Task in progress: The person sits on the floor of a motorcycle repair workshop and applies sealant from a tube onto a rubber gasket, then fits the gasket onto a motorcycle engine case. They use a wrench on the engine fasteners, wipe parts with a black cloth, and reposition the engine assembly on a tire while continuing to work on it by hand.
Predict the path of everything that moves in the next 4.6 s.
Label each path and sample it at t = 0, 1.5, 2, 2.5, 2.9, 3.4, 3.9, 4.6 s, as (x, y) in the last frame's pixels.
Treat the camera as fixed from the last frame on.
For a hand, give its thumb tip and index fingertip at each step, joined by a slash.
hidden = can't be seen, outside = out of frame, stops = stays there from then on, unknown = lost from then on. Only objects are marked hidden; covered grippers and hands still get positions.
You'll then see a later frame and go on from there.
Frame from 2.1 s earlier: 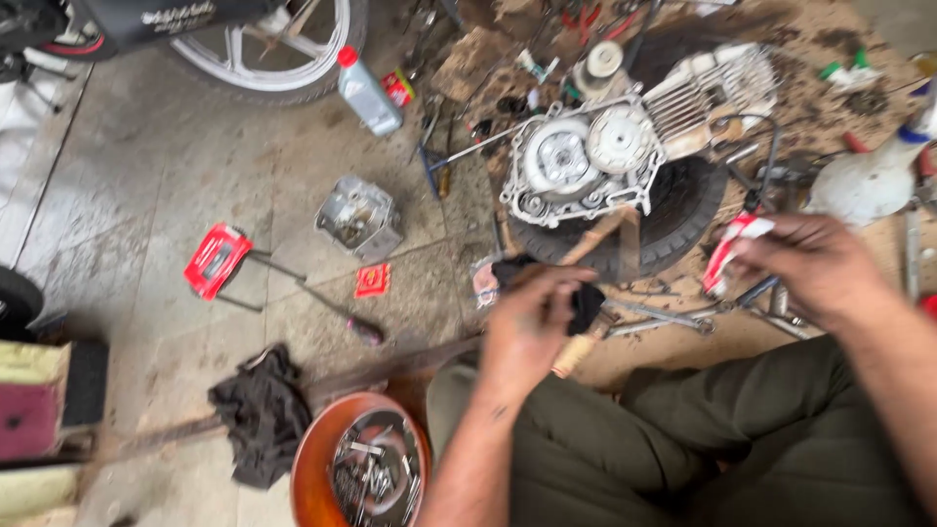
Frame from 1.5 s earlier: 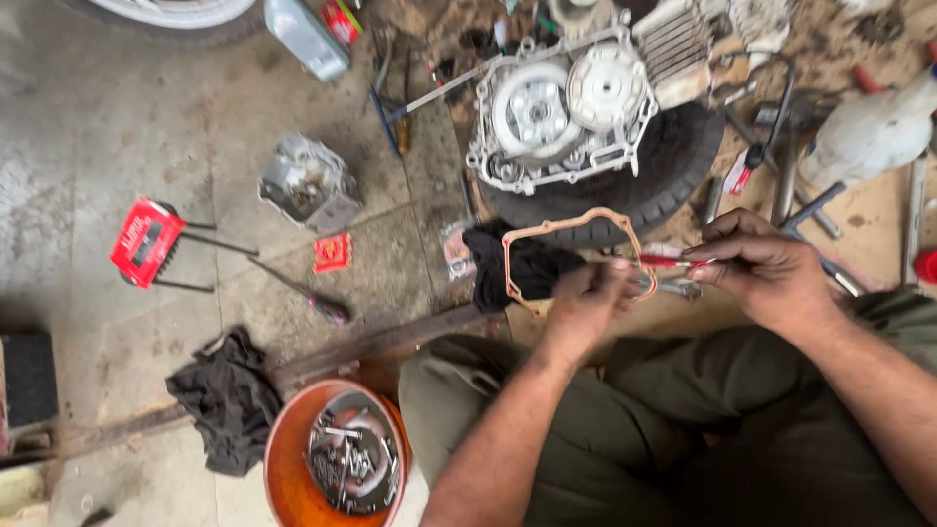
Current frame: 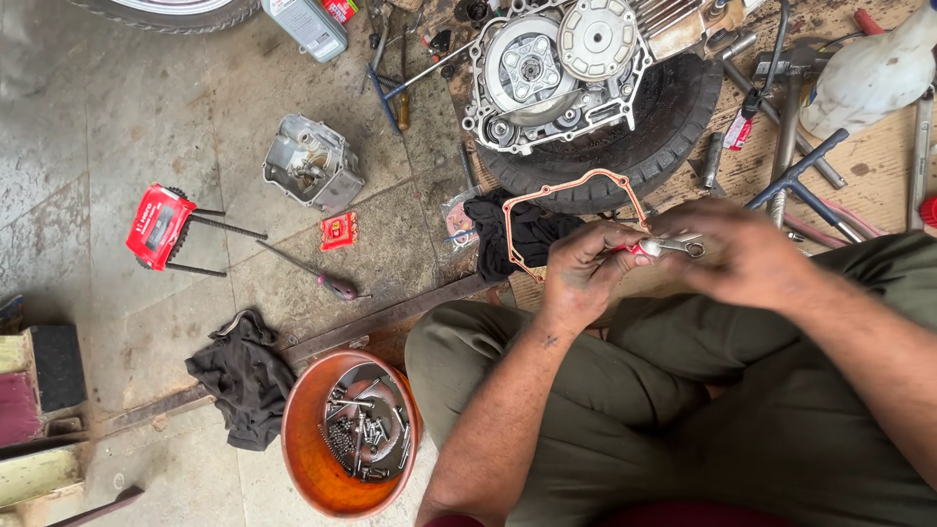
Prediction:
red and white sealant tube: (657, 247) (647, 285) (648, 290) (656, 303) (649, 299) (657, 308) (675, 313) (699, 321)
left hand: (646, 257)/(643, 243) (640, 277)/(632, 273) (640, 288)/(637, 281) (653, 295)/(643, 296) (648, 283)/(648, 296) (659, 317)/(658, 325) (692, 365)/(682, 365) (699, 322)/(678, 328)
right hand: (669, 265)/(662, 235) (655, 289)/(655, 272) (650, 286)/(656, 298) (653, 306)/(662, 317) (664, 311)/(660, 290) (675, 322)/(678, 309) (704, 378)/(709, 358) (703, 320)/(699, 330)

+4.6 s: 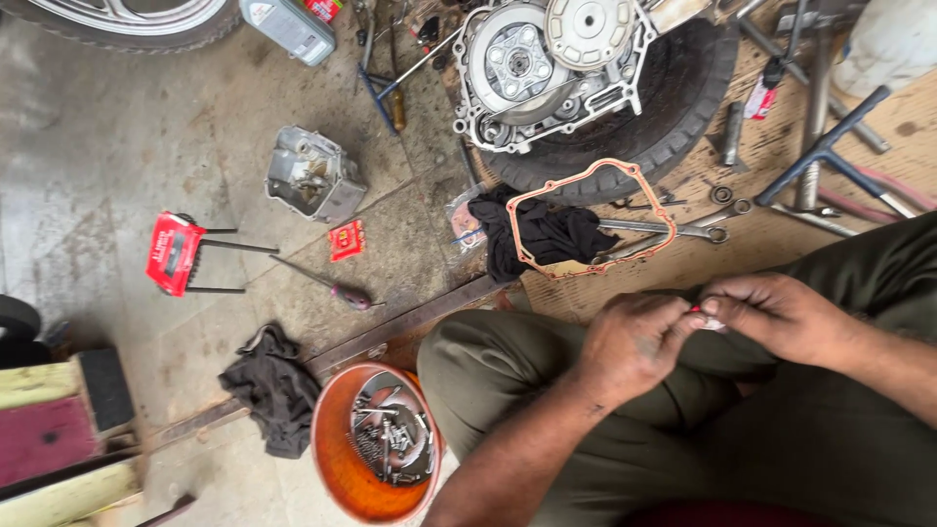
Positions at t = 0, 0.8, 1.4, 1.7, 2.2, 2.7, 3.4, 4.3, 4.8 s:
green gasket with sealant-coated side: (591, 218) (598, 236) (607, 229) (627, 209) (596, 261) (592, 242) (569, 67) stops
red and white sealant tube: (707, 318) (753, 219) (746, 210) (742, 206) (735, 198) (735, 198) (735, 198) hidden hidden
left hand: (705, 323)/(683, 328) (517, 217)/(504, 211) (540, 214)/(528, 199) (539, 220)/(527, 220) (613, 228)/(621, 201) (535, 230)/(582, 224) (483, 109)/(468, 78) (486, 122)/(474, 84) (489, 123)/(474, 88)
right hand: (714, 311)/(710, 322) (763, 181)/(737, 173) (666, 212)/(669, 202) (711, 182)/(713, 175) (662, 267)/(650, 234) (685, 217)/(665, 176) (664, 65)/(672, 49) (660, 84)/(670, 47) (639, 122)/(651, 85)

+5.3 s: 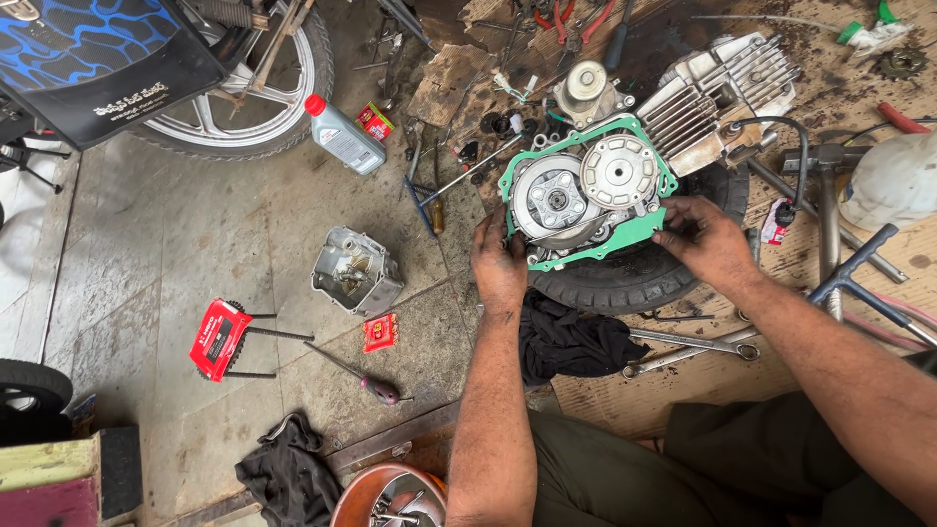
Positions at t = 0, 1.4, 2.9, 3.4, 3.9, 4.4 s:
green gasket with sealant-coated side: (589, 193) (593, 193) (349, 314) (402, 342) (383, 414) (383, 414)
left hand: (517, 236)/(503, 206) (516, 238)/(504, 215) (333, 367)/(332, 368) (386, 354)/(356, 361) (487, 400)/(463, 380) (449, 418)/(474, 419)
right hand: (655, 240)/(662, 209) (661, 223)/(683, 180) unknown

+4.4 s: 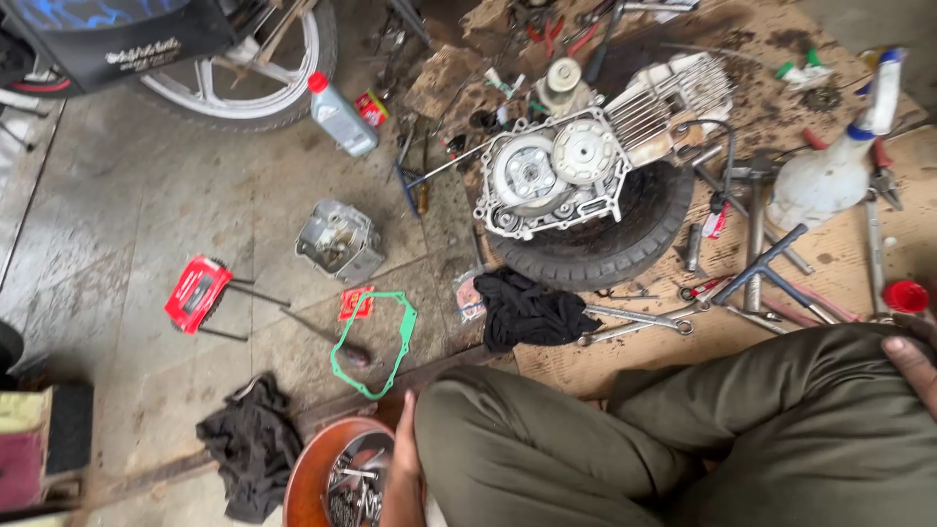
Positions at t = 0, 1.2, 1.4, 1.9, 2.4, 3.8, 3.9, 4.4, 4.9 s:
right hand: (886, 336)/(878, 347) (718, 333)/(658, 338) (823, 319)/(689, 296) (662, 323)/(644, 317) (630, 340)/(623, 290) (718, 357)/(660, 267) (620, 357)/(609, 288) (760, 268)/(713, 250) (681, 308)/(683, 295)

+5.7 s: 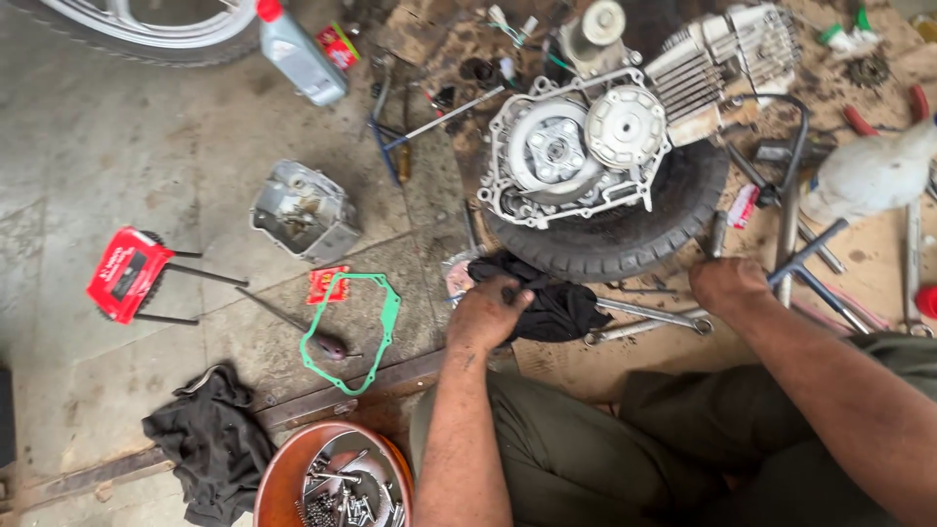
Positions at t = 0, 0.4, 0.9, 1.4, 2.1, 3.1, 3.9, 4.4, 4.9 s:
long silver ring wrench: (653, 313) (653, 313) (653, 313) (653, 313) (653, 313) (641, 311) (665, 217) (626, 215) (614, 217)
small round metal bearing: hidden (696, 271) (560, 156) stops
left hand: (532, 296)/(513, 285) (539, 294)/(516, 282) (543, 291)/(518, 277) (547, 290)/(522, 273) (546, 289)/(519, 272) (484, 228)/(467, 214) (567, 171)/(509, 118) (565, 171)/(514, 121) (537, 156)/(515, 120)
right hand: (706, 284)/(708, 280) (694, 289)/(694, 267) (569, 171)/(568, 149) (564, 174)/(566, 160) (560, 173)/(553, 146) (678, 317)/(664, 284) (705, 274)/(706, 277) (673, 252)/(675, 235) (669, 260)/(668, 241)

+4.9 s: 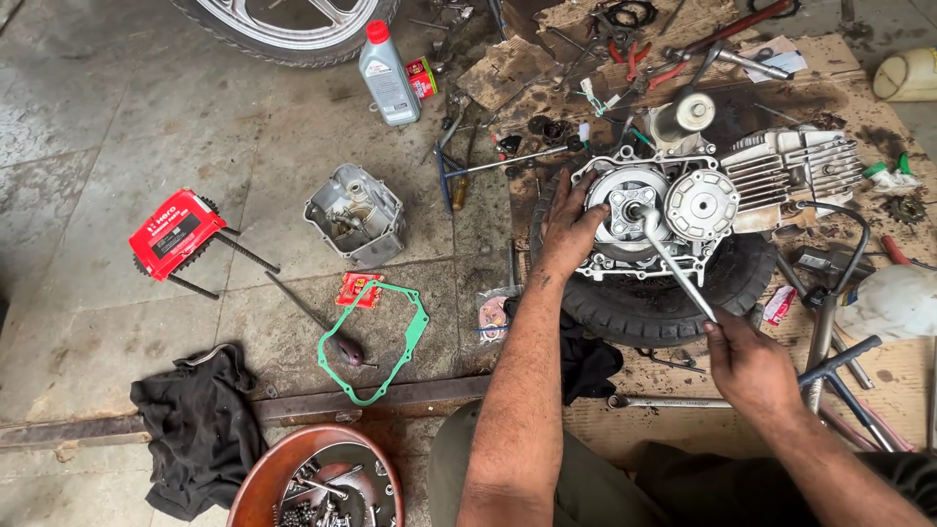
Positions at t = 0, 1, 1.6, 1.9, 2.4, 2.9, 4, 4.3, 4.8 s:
left hand: (607, 206)/(592, 171) (606, 211)/(591, 173) (603, 210)/(590, 172) (601, 210)/(590, 172) (599, 208)/(590, 170) (607, 220)/(588, 175) (604, 219)/(582, 173) (602, 221)/(582, 174) (597, 227)/(577, 185)
right hand: (710, 330)/(710, 313) (714, 314)/(712, 299) (713, 326)/(715, 308) (710, 322)/(713, 305) (709, 313)/(711, 299) (711, 316)/(712, 302) (704, 318)/(708, 303) (695, 313)/(696, 295) (687, 316)/(682, 303)

